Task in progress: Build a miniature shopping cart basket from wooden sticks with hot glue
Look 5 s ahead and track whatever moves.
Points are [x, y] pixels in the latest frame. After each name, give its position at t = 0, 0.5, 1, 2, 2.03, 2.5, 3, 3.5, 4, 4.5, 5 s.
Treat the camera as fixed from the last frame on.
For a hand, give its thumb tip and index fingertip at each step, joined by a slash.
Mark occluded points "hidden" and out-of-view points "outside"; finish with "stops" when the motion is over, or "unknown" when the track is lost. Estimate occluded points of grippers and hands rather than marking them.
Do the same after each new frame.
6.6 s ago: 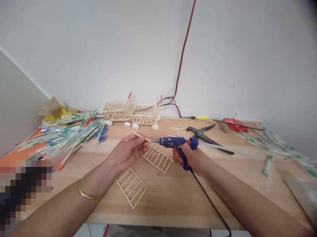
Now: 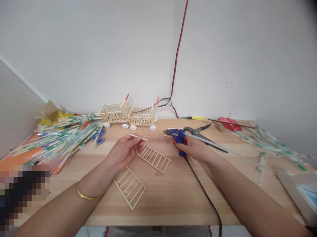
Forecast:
blue hot glue gun: [177, 136] [178, 136] [178, 137] [179, 137] [179, 137] [178, 137] [182, 132] [175, 140] [176, 144] stops
right hand: [177, 145]/[175, 144] [176, 147]/[174, 142] [175, 146]/[173, 139] [177, 144]/[174, 138] [177, 145]/[174, 139] [174, 145]/[175, 142] [178, 135]/[176, 138] [175, 145]/[169, 150] [177, 149]/[174, 160] [176, 149]/[177, 160] [173, 150]/[178, 160]

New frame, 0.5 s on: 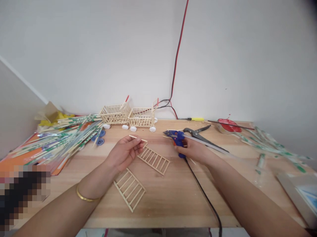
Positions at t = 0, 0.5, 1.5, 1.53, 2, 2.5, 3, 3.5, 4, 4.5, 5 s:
blue hot glue gun: [177, 138] [177, 138] [178, 138] [178, 138] [178, 138] [182, 133] [175, 141] [176, 145] stops
right hand: [176, 148]/[174, 143] [175, 147]/[173, 141] [177, 145]/[174, 139] [177, 146]/[174, 140] [174, 146]/[175, 143] [178, 136]/[176, 139] [175, 146]/[169, 152] [177, 150]/[174, 161] [175, 151]/[177, 161] [173, 151]/[178, 162] [173, 152]/[170, 158]

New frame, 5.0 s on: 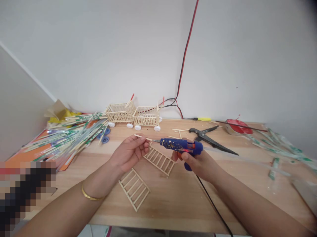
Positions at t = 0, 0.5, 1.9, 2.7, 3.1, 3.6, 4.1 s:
blue hot glue gun: [182, 146] [184, 147] [182, 146] [185, 138] [179, 146] stops
short wooden stick: [144, 138] [144, 138] [144, 139] [136, 148] [146, 139] stops
left hand: [146, 138]/[145, 140] [146, 138]/[145, 140] [148, 139]/[146, 140] [81, 124]/[78, 118] [149, 142]/[150, 142] stops
right hand: [179, 153]/[176, 159] [180, 154]/[176, 156] [177, 151]/[175, 154] [181, 144]/[189, 140] [177, 155]/[182, 146] stops

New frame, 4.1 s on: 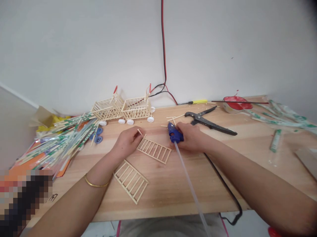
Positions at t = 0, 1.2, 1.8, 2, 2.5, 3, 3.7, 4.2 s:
right hand: [171, 144]/[178, 134] [171, 143]/[177, 134] [171, 143]/[177, 134] [172, 143]/[177, 134] [171, 143]/[177, 134] [171, 143]/[177, 134] [169, 144]/[172, 135] [169, 146]/[171, 136]

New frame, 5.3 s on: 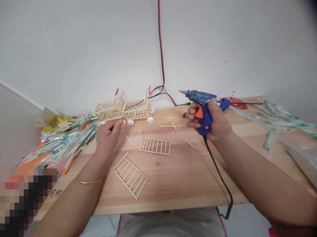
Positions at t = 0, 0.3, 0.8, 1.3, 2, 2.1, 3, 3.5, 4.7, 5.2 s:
blue hot glue gun: [204, 105] [210, 105] [248, 99] [208, 113] [179, 134] [177, 136] [174, 142] stops
short wooden stick: [130, 140] [130, 140] [130, 140] [132, 137] [136, 132] [136, 134] [133, 135] stops
left hand: [121, 122]/[120, 131] [114, 117]/[115, 122] [123, 115]/[126, 117] unknown
right hand: [211, 97]/[194, 108] [223, 95]/[198, 109] [245, 94]/[204, 107] [226, 105]/[196, 120] [184, 143]/[172, 148] [181, 145]/[171, 150] [176, 156]/[174, 155] [175, 157]/[176, 155] [172, 157]/[176, 154] [171, 155]/[177, 153]

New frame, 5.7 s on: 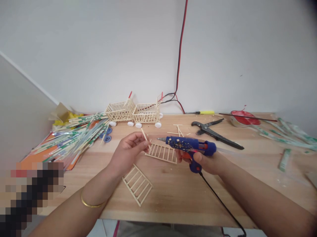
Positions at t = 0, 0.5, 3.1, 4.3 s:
blue hot glue gun: [190, 147] [190, 139] [190, 146] [189, 150]
short wooden stick: [145, 136] [149, 138] [147, 138] [151, 144]
left hand: [150, 142]/[148, 141] [151, 145]/[151, 145] [147, 141]/[148, 136] [150, 147]/[154, 146]
right hand: [195, 158]/[182, 159] [203, 127]/[181, 146] [190, 157]/[183, 157] [190, 163]/[190, 167]

